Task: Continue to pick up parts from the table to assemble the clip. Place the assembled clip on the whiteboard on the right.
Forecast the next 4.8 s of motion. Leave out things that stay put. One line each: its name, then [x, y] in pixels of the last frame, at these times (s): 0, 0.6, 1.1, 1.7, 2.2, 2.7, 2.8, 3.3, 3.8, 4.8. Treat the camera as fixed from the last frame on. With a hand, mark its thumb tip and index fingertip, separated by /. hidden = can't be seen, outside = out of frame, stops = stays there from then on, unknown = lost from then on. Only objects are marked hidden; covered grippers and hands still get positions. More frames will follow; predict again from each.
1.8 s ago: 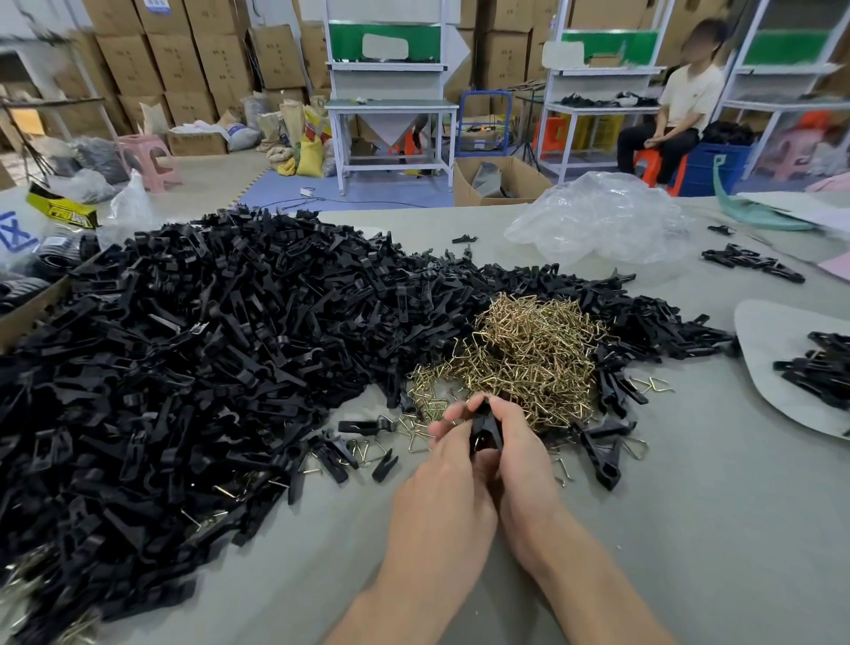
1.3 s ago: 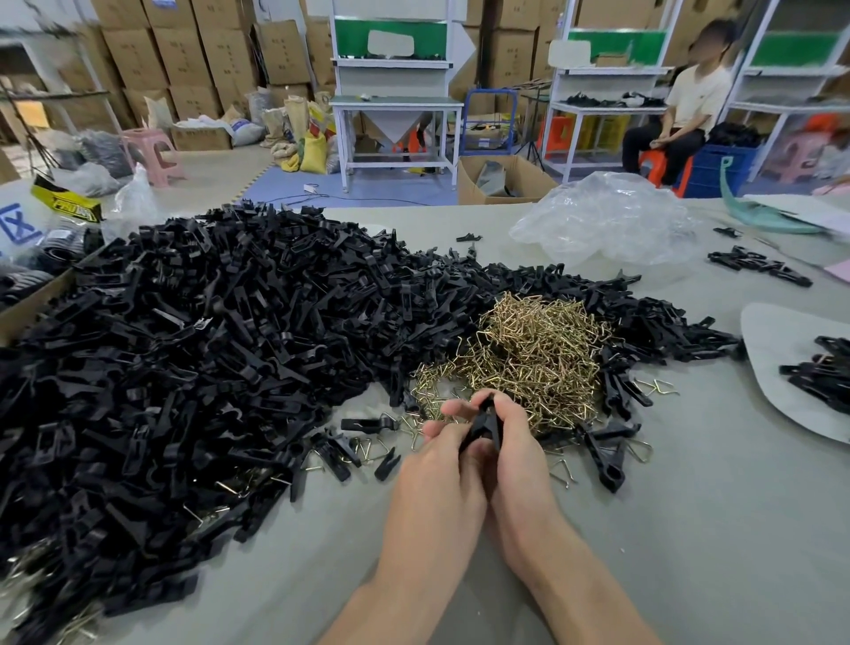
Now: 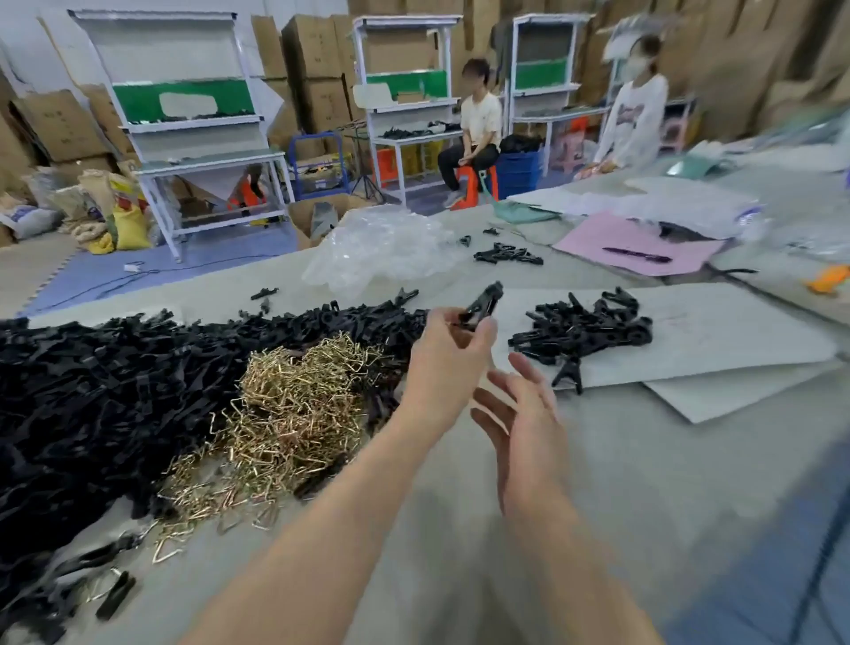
black plastic clip half: hidden [314, 429] [208, 470] [37, 534] [76, 511] [81, 509] [75, 510] [57, 515] [52, 513] [78, 511]
black plastic clip half: hidden hidden hidden hidden [95, 524] [146, 493] [144, 495] [143, 505] [179, 510] [124, 498]
left hand: [492, 320]/[467, 312] [308, 462]/[308, 428] [126, 549]/[121, 537] [72, 522]/[65, 517] [81, 526]/[84, 490] [83, 523]/[86, 490] [77, 523]/[81, 491] [60, 522]/[59, 492] [49, 522]/[46, 494] [91, 523]/[78, 495]
right hand: [506, 375]/[503, 351] [348, 429]/[341, 412] [169, 507]/[143, 486] [122, 518]/[80, 525] [109, 519]/[87, 509] [152, 498]/[136, 470] [152, 498]/[136, 471] [158, 508]/[143, 487] [149, 514]/[173, 501] [137, 503]/[115, 466]

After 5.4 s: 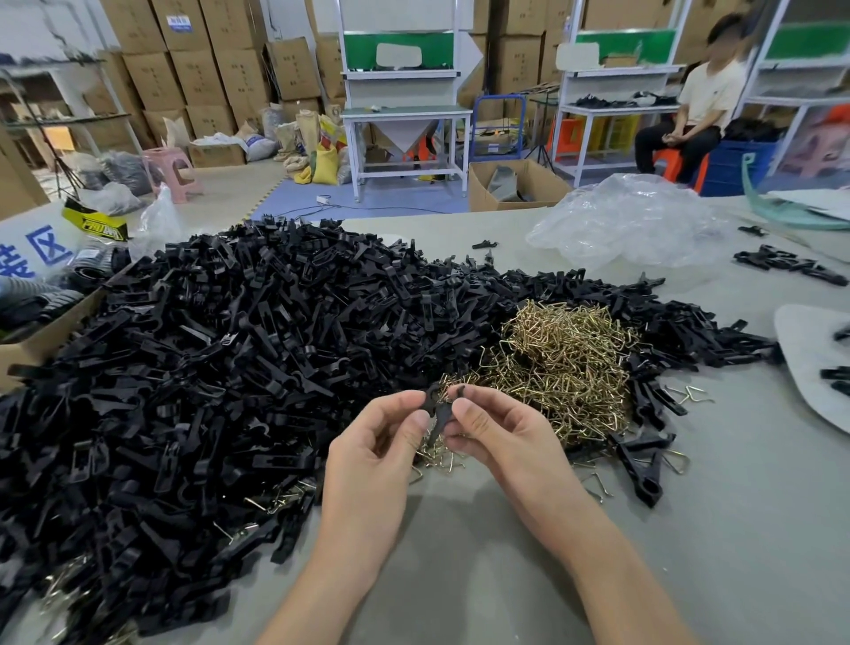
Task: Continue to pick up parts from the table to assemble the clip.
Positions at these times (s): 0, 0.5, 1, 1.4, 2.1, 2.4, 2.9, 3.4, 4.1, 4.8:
black plastic clip half: [430, 407] [433, 410] [434, 411] [433, 411] [436, 410] [440, 414] [447, 408] [538, 406] [499, 408] [483, 424]
black plastic clip half: [442, 416] [441, 420] [443, 421] [441, 421] [442, 421] [447, 425] [459, 409] [551, 411] [516, 411] [499, 425]
brass wire spring: hidden hidden hidden hidden hidden hidden hidden hidden [448, 430] [459, 447]
left hand: [424, 415]/[427, 399] [423, 417]/[433, 399] [420, 417]/[434, 402] [419, 418]/[435, 404] [422, 419]/[437, 404] [427, 423]/[440, 408] [461, 435]/[439, 382] [462, 456]/[447, 442] [450, 428]/[454, 425] [454, 430]/[453, 428]
right hand: [454, 408]/[441, 395] [454, 409]/[440, 396] [455, 407]/[440, 391] [451, 410]/[440, 396] [455, 410]/[442, 397] [455, 408]/[440, 390] [470, 393]/[461, 387] [563, 400]/[534, 386] [525, 397]/[500, 388] [504, 411]/[476, 399]

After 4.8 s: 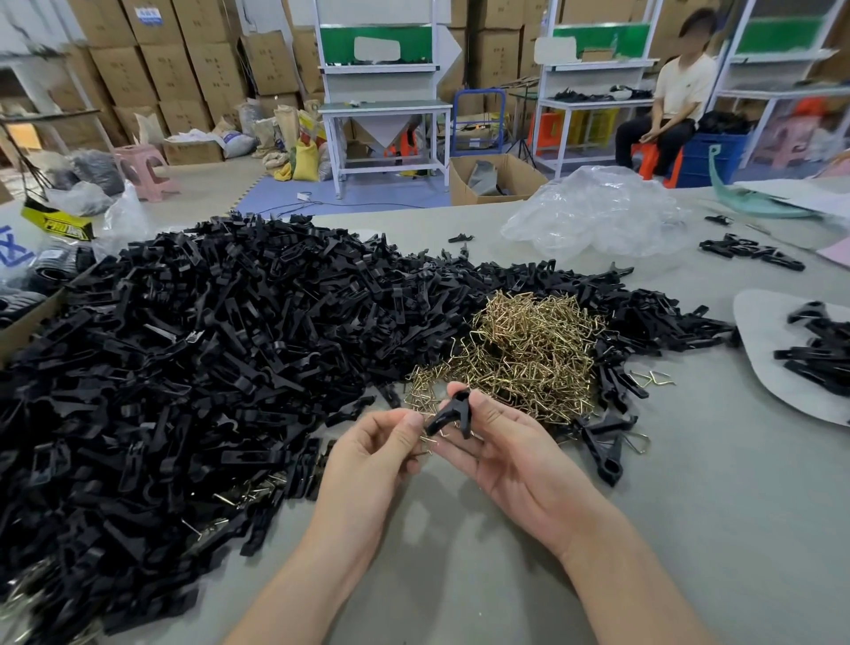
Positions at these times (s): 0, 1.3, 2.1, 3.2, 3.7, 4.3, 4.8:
black plastic clip half: [448, 412] [456, 407] [470, 388] [444, 392] [442, 392] [447, 411] [472, 434]
black plastic clip half: [464, 412] [473, 407] [485, 395] [455, 405] [451, 406] [463, 413] [482, 435]
brass wire spring: [425, 435] [420, 422] [433, 418] [431, 411] [426, 412] [447, 425] hidden
left hand: [419, 419]/[420, 417] [432, 444]/[443, 401] [426, 423]/[435, 426] [439, 426]/[442, 437] [428, 422]/[429, 434] [454, 436]/[444, 431] [463, 455]/[465, 402]
right hand: [467, 398]/[441, 388] [473, 392]/[446, 380] [494, 385]/[473, 371] [469, 394]/[451, 374] [464, 398]/[449, 375] [466, 394]/[438, 388] [469, 410]/[461, 417]

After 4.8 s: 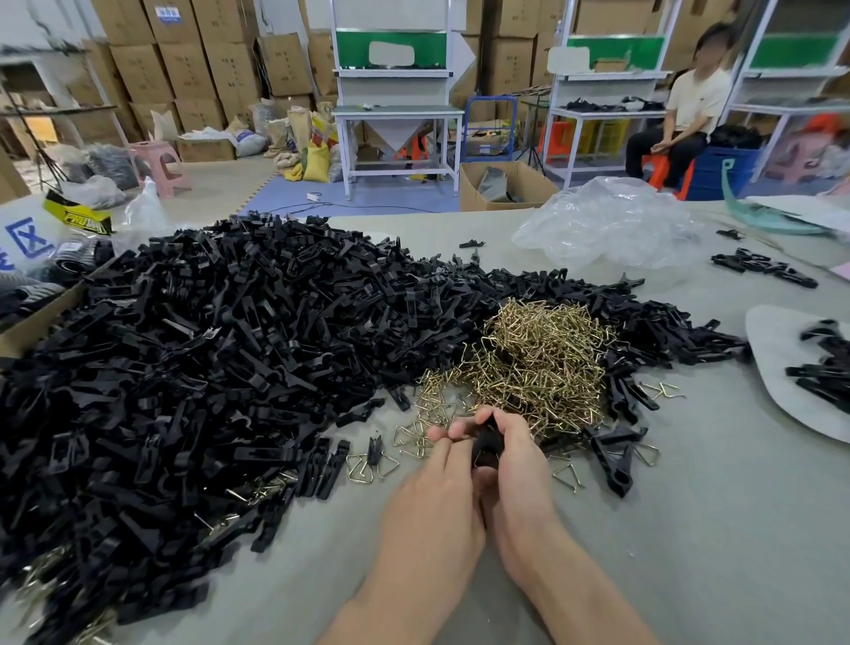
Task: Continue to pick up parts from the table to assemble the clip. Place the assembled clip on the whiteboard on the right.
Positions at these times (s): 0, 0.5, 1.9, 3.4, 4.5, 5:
black plastic clip half: [483, 440] [473, 442] outside hidden hidden hidden
black plastic clip half: [493, 442] [482, 443] outside hidden hidden hidden
left hand: [474, 461]/[477, 408] [466, 460]/[473, 426] outside [391, 391]/[372, 366] [389, 367]/[372, 382] [409, 345]/[411, 351]
right hand: [481, 417]/[473, 423] [482, 414]/[462, 426] outside [472, 413]/[458, 395] [477, 411]/[460, 394] [443, 402]/[423, 384]

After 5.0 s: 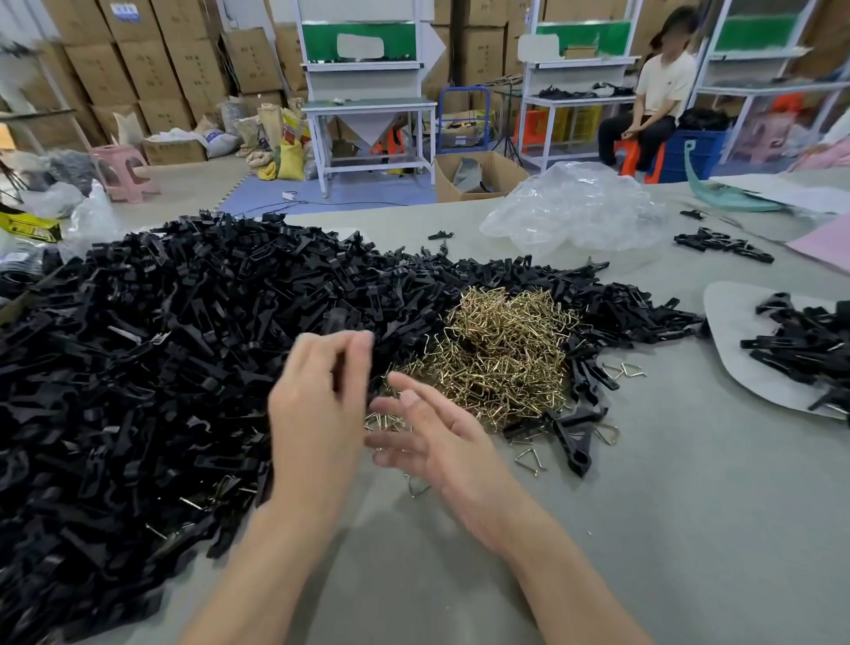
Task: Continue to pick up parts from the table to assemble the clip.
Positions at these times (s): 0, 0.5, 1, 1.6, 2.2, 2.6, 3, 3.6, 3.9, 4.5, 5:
black plastic clip half: hidden [359, 355] [370, 373] [372, 387] [390, 394] [403, 395] [405, 394] [410, 398] [417, 399] [456, 381] [438, 390]
black plastic clip half: hidden [420, 405] [438, 370] [428, 387] [420, 396] [421, 400] [422, 399] [421, 408] [427, 408] [466, 387] [452, 397]
left hand: [357, 338]/[362, 344] [363, 377]/[351, 330] [384, 390]/[398, 382] [378, 392]/[385, 365] [393, 403]/[398, 370] [406, 410]/[405, 390] [404, 409]/[404, 393] [406, 411]/[413, 398] [404, 413]/[422, 387] [404, 429]/[396, 424] [387, 401]/[403, 393]
right hand: [398, 394]/[380, 376] [442, 377]/[394, 394] [433, 380]/[413, 378] [423, 399]/[408, 377] [412, 410]/[412, 382] [416, 407]/[414, 382] [417, 408]/[414, 385] [418, 400]/[414, 370] [426, 398]/[410, 378] [470, 377]/[457, 375] [455, 382]/[437, 382]

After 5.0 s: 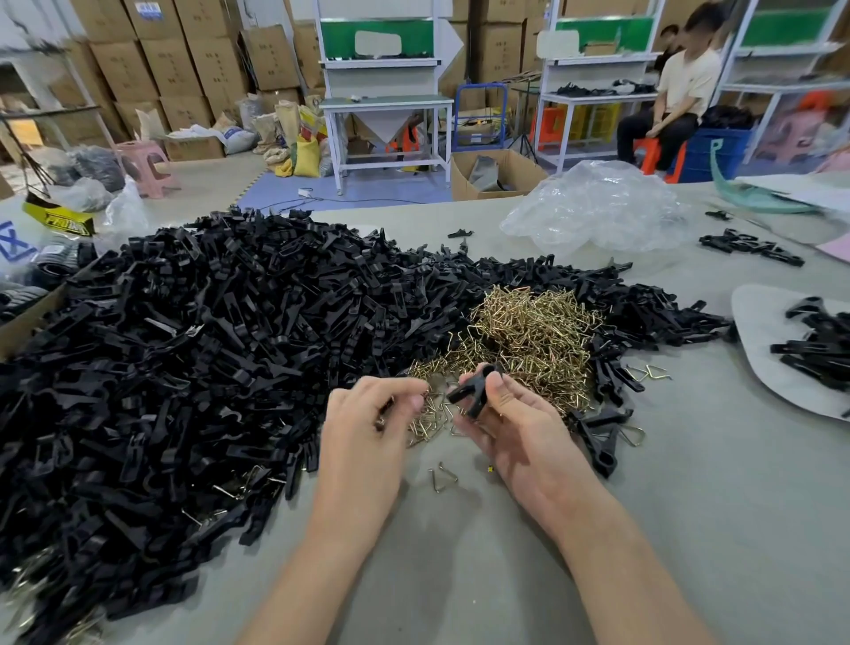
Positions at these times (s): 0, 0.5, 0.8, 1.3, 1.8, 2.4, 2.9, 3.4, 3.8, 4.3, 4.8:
black plastic clip half: [466, 387] [454, 395] [461, 388] [467, 373] [457, 378] [456, 391] [482, 412] [478, 412] [466, 399] [459, 401] [772, 371]
black plastic clip half: [479, 394] [471, 400] [479, 394] [481, 385] [472, 390] [472, 394] [496, 414] [493, 414] [484, 400] [470, 402] [793, 371]
brass wire spring: [417, 402] [426, 411] [434, 416] [439, 395] [448, 396] [459, 404] hidden hidden hidden hidden hidden
left hand: [415, 397]/[432, 389] [419, 397]/[428, 386] [426, 399]/[439, 377] [441, 400]/[449, 409] [452, 400]/[452, 412] [466, 411]/[462, 423] [468, 432]/[466, 412] [472, 424]/[463, 420] [474, 414]/[467, 388] [488, 424]/[462, 392] [829, 383]/[756, 373]
right hand: [484, 379]/[465, 378] [470, 382]/[439, 383] [480, 376]/[444, 378] [489, 376]/[461, 363] [479, 379]/[448, 375] [476, 383]/[447, 369] [483, 380]/[476, 392] [483, 383]/[468, 391] [484, 384]/[449, 369] [471, 387]/[456, 364] [809, 371]/[773, 342]

